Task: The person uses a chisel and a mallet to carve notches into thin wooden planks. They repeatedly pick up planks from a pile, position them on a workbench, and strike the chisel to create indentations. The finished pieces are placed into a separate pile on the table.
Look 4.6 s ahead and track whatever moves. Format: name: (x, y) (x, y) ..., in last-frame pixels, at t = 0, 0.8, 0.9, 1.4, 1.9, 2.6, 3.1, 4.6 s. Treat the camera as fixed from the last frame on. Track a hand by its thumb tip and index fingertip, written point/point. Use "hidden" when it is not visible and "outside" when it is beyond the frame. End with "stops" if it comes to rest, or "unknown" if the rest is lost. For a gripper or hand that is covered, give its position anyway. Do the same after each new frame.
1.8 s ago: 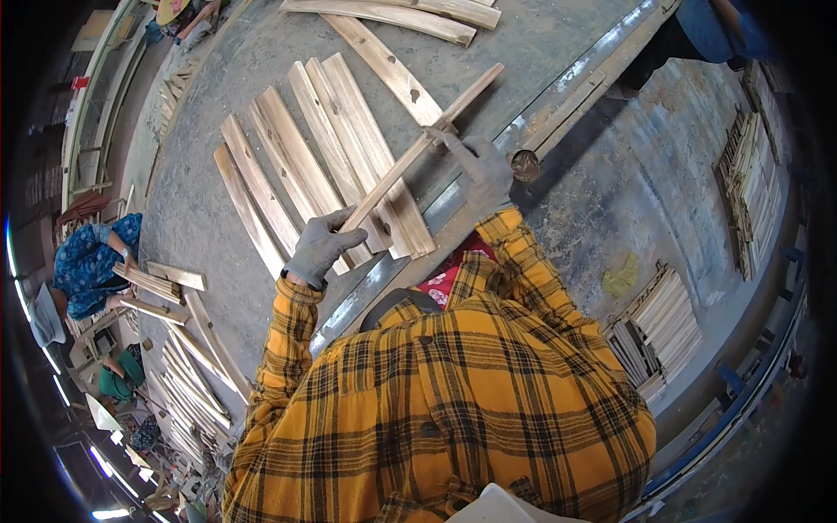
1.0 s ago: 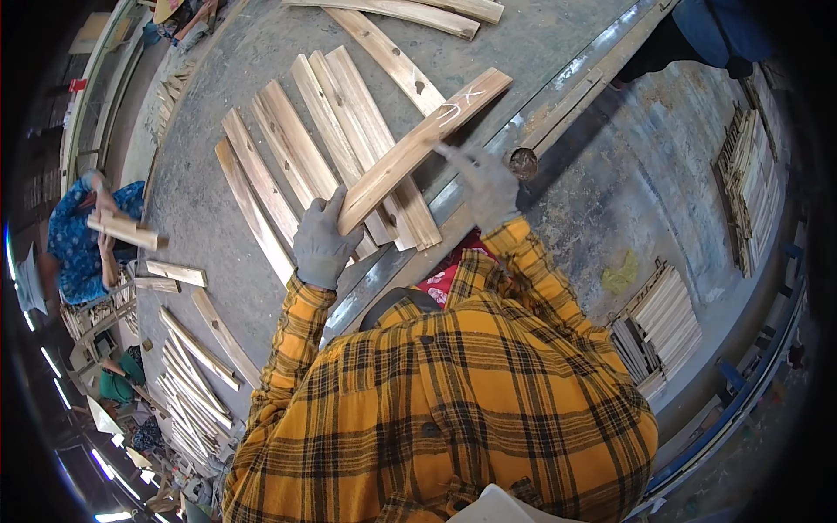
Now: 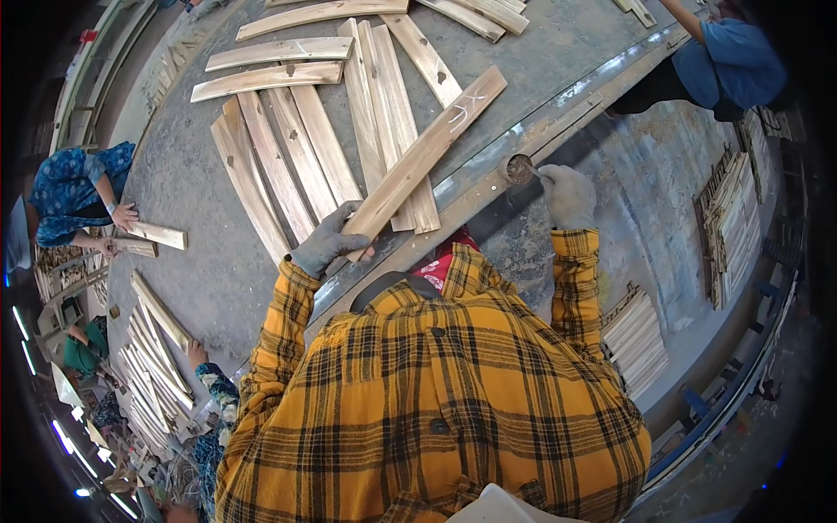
small metal blade tool: (532, 170) (424, 85) (419, 81) (349, 43) (429, 144) (443, 174) (501, 172) (436, 176)
chalk-marked wooden plank: (426, 153) (501, 2) stops
pale knotted wooden plank: (279, 52) (279, 52) (279, 52) (286, 68) (320, 80) (344, 76) (374, 74) (425, 81)
left hand: (370, 239)/(371, 211) (352, 112)/(330, 110) (337, 119)/(320, 118) (330, 84)/(342, 76) (349, 115)/(386, 104) (360, 110)/(402, 104) (372, 104)/(414, 108) (398, 106)/(433, 114)
right hand: (543, 176)/(542, 169) (399, 46)/(395, 35) (371, 34)/(369, 26) (356, 69)/(359, 63) (452, 174)/(431, 142) (466, 204)/(452, 168) (521, 192)/(507, 172) (473, 198)/(458, 178)

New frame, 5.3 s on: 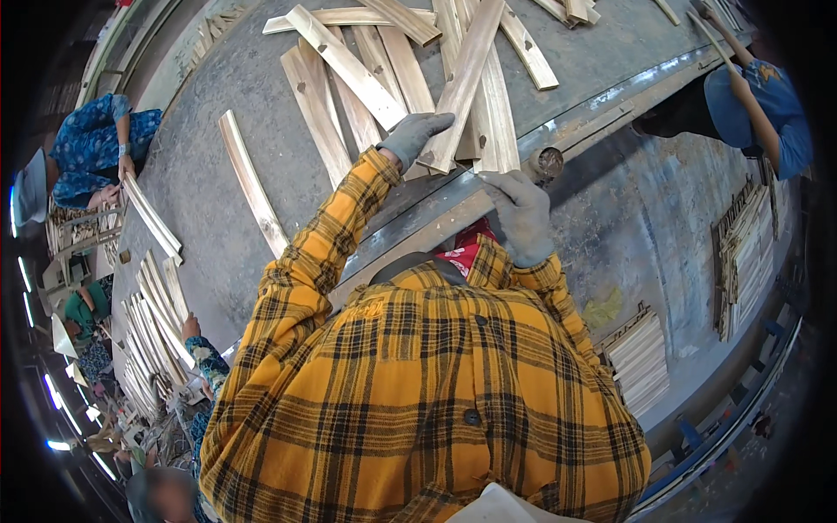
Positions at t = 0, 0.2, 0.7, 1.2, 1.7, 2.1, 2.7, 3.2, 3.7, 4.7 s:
small metal blade tool: (471, 171) (474, 167) (471, 162) hidden hidden hidden (510, 74) (500, 95) hidden hidden
pale knotted wooden plank: (467, 78) (471, 76) (478, 75) (492, 72) (524, 7) outside outside outside outside hidden
pale knotted wooden plank: (412, 22) (412, 22) (412, 22) (412, 22) (412, 22) (462, 56) (444, 68) (429, 57) outside hidden
chalk-marked wooden plank: (497, 105) (497, 105) (497, 105) (497, 105) (497, 105) (497, 105) (468, 72) (460, 52) outside hidden
brown wooden plank: hidden hidden hidden (282, 155) (282, 155) (282, 155) (282, 155) (282, 155) (282, 155) (325, 126)
left hand: (453, 117)/(451, 126) (455, 119)/(459, 125) (445, 103)/(468, 114) (463, 114)/(482, 128) (493, 76)/(475, 71) (486, 106)/(449, 83) (455, 89)/(462, 87) (450, 122)/(456, 94) (535, 3)/outside (334, 205)/(308, 200)
right hand: (490, 187)/(488, 174) (486, 182)/(485, 170) (484, 178)/(481, 161) (526, 124)/(528, 114) (542, 5)/(539, 6) (536, 60)/(543, 70) (477, 88)/(479, 86) (471, 107)/(470, 86) outside outside

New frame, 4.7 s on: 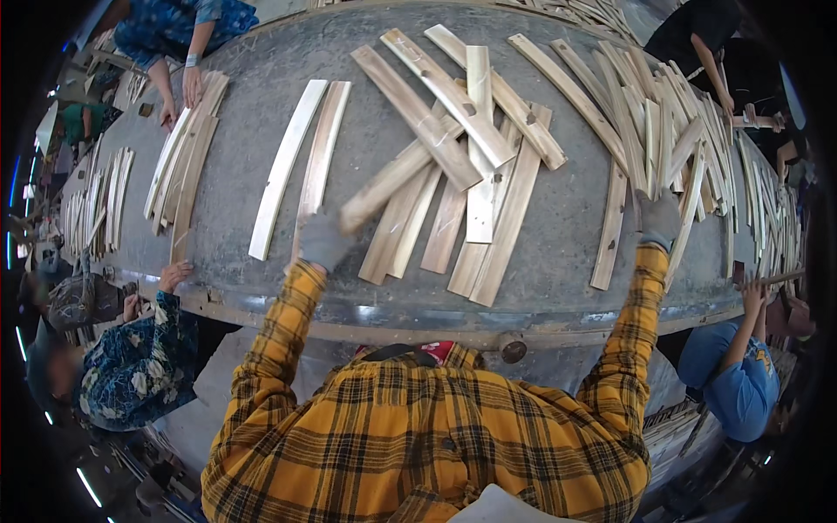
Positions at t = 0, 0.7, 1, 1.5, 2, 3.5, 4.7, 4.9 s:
brown wooden plank: (399, 174) (445, 147) (445, 147) (445, 147) (449, 152) (480, 164) stops
brown chalk-marked wooden plank: (416, 115) (372, 170) (414, 150) (422, 147) (435, 153) (464, 155) (472, 166) (478, 157)
knotted wooden plank: (449, 94) (449, 94) (451, 88) (583, 109) (605, 139) hidden hidden hidden
whitish knotted wooden plank: (480, 144) (480, 144) (480, 144) (480, 144) (501, 119) (528, 139) stops
two-tone curved wooden plank: (320, 157) (320, 157) (320, 157) (320, 157) (320, 157) (320, 157) (320, 157) (375, 167)
curved tan wooden plank: (573, 98) (553, 88) (434, 74) (579, 95) hidden hidden hidden hidden
left hand: (356, 234)/(339, 213) (380, 242)/(356, 224) (435, 218)/(395, 190) (448, 226)/(403, 183) (442, 221)/(413, 182) (475, 213)/(448, 180) (475, 213)/(464, 196) (411, 225)/(386, 197)
right hand: (636, 184)/(645, 184) (570, 178)/(581, 149) (498, 145)/(520, 117) (602, 185)/(616, 184) (494, 179)/(520, 171) (534, 212)/(538, 210) (491, 237)/(493, 228) (507, 241)/(509, 234)

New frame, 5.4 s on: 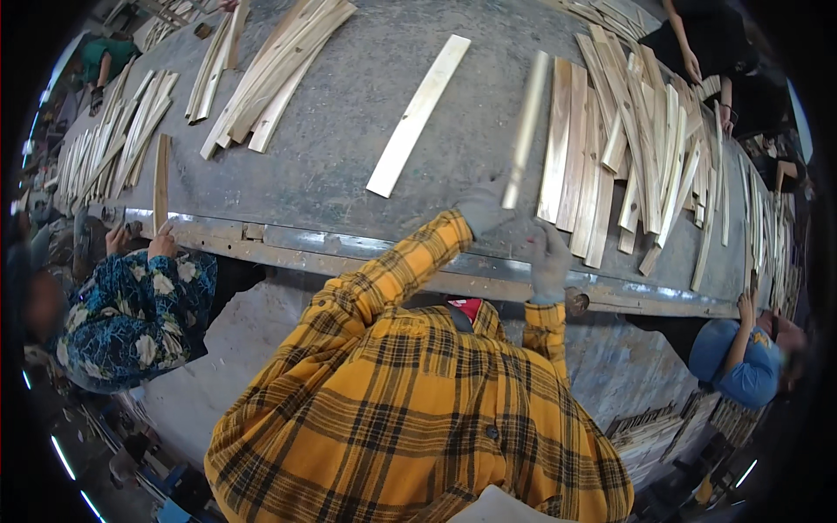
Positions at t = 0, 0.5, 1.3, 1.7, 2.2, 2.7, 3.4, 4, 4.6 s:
small metal blade tool: (552, 208) (530, 193) (424, 200) (382, 174) (393, 157) (586, 307) (527, 299) (456, 223) (459, 205)
whitish curved wooden plank: (418, 115) (505, 92) (566, 149) stops
tan wooden plank: hidden hidden (285, 70) (279, 129) (329, 129) (485, 175) (495, 195) (498, 181) (479, 170)
left hand: (505, 201)/(482, 169) (494, 171)/(473, 147) (286, 144)/(287, 126) (314, 208)/(333, 190) (338, 220)/(341, 176) (397, 236)/(422, 191) (416, 237)/(453, 193) (433, 234)/(464, 184) (419, 226)/(449, 176)
right hand: (538, 234)/(539, 221) (533, 215)/(531, 205) (424, 212)/(427, 211) (364, 187)/(368, 186) (381, 177)/(384, 170) (588, 321)/(592, 320) (527, 299)/(526, 301) (467, 261)/(469, 241) (468, 249)/(471, 227)

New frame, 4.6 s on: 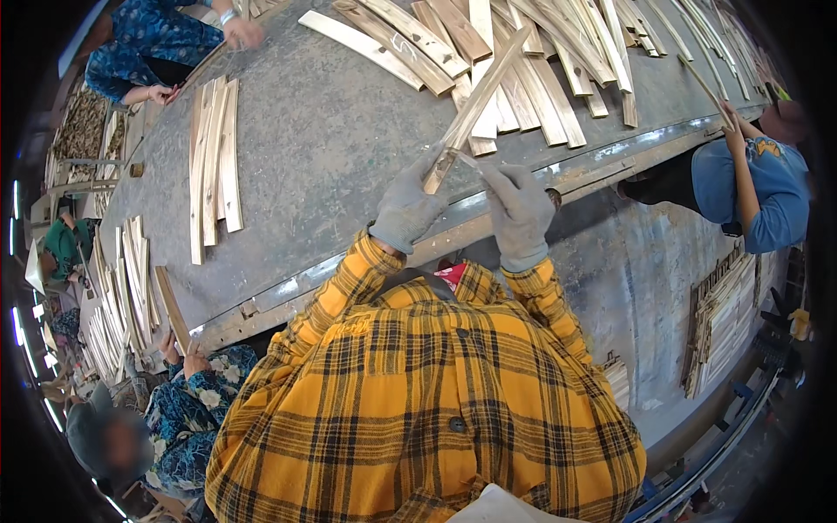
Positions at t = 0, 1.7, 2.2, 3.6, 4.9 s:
small metal blade tool: (464, 158) (461, 180) hidden (360, 191) hidden
tan wooden plank: (476, 107) (433, 80) (351, 29) stops
light wooden plank: (230, 154) (230, 154) (230, 154) (292, 194) (440, 37)
chalk-marked wooden plank: hidden (212, 153) (212, 153) (212, 153) (238, 153)
left hand: (439, 198)/(436, 145) (412, 175)/(392, 129) (279, 163)/(265, 156) (320, 276)/(306, 258) (291, 216)/(266, 208)
right hand: (491, 190)/(485, 169) (485, 197)/(479, 180) (510, 177)/(506, 166) (374, 198)/(370, 195) (420, 111)/(419, 99)

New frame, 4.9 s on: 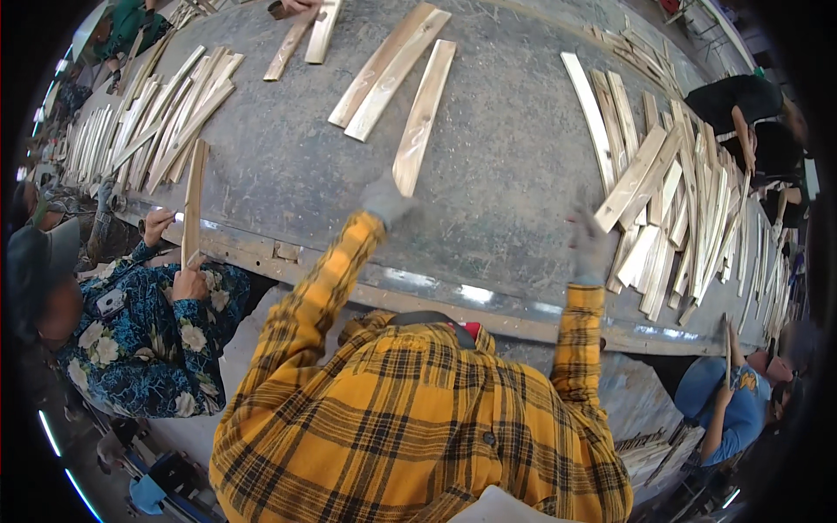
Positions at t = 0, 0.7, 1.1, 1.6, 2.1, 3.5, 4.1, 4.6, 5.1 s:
small metal blade tool: hidden (443, 227) (448, 229) (458, 223) hidden hidden (485, 228) (611, 333) (574, 326)
chalk-marked wooden plank: (424, 118) (441, 219) (448, 216) (434, 217) (501, 211) (638, 191) stops
chalk-marked knotted wooden plank: (396, 76) (396, 76) (396, 76) (396, 76) (396, 76) (432, 199) (480, 204) (593, 277) (606, 292)
left hand: (404, 202)/(380, 173) (393, 302)/(376, 271) (391, 299)/(375, 263) (392, 295)/(393, 277) (462, 252)/(460, 233) (425, 262)/(432, 257) (441, 268)/(442, 248) (482, 305)/(489, 280) (494, 306)/(501, 275)
right hand: (576, 216)/(577, 204) (469, 249)/(454, 229) (471, 251)/(458, 233) (468, 243)/(464, 229) (506, 225)/(502, 217) (432, 246)/(430, 239) (464, 247)/(466, 234) (609, 348)/(611, 341) (580, 337)/(578, 333)

